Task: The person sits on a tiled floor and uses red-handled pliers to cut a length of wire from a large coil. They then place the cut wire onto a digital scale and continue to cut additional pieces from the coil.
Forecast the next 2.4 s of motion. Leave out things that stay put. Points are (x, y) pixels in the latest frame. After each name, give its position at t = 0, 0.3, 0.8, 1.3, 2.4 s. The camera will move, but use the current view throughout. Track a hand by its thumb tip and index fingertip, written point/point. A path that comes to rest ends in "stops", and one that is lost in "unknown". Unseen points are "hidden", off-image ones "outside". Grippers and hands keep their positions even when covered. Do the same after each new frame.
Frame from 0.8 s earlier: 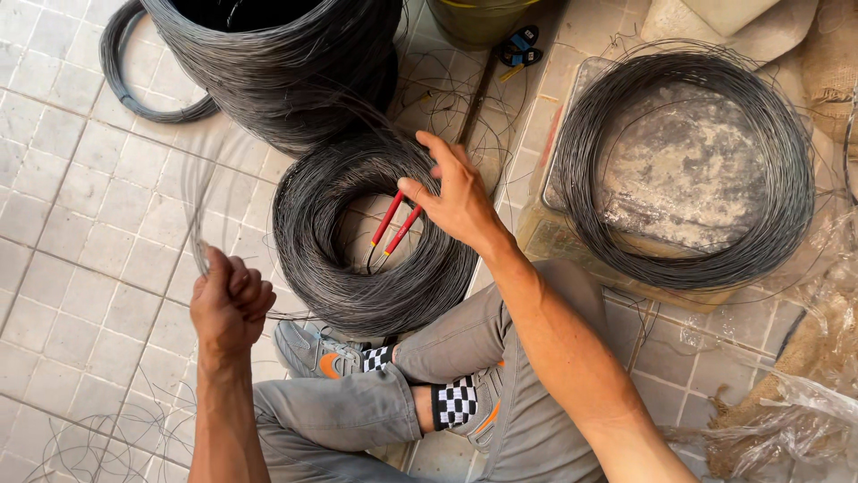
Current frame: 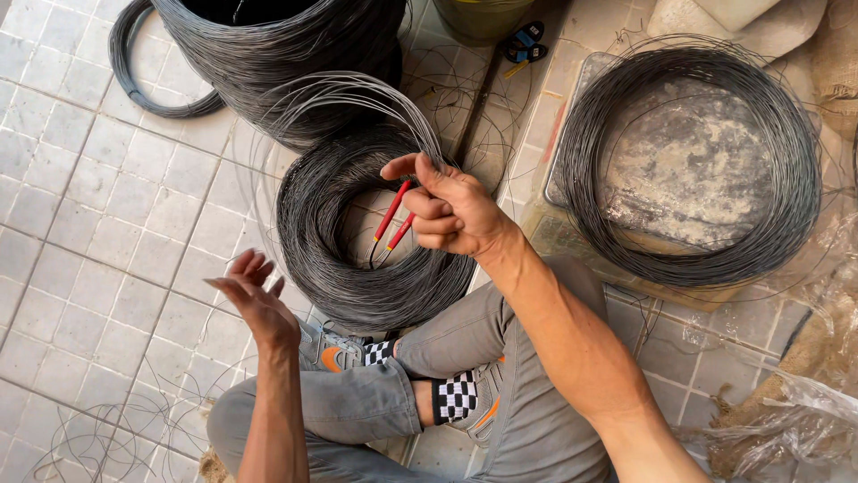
small bundle of thin wire loops: (343, 181) (368, 187) (324, 194) (305, 217) (271, 236)
left hand: (213, 287)/(249, 252) (268, 253)/(277, 251) (193, 272)/(267, 243) (178, 258)/(200, 278) (282, 261)/(262, 279)
right hand: (424, 156)/(387, 166) (427, 200)/(404, 237) (409, 164)/(383, 190) (391, 180)/(413, 183) (377, 222)/(356, 210)

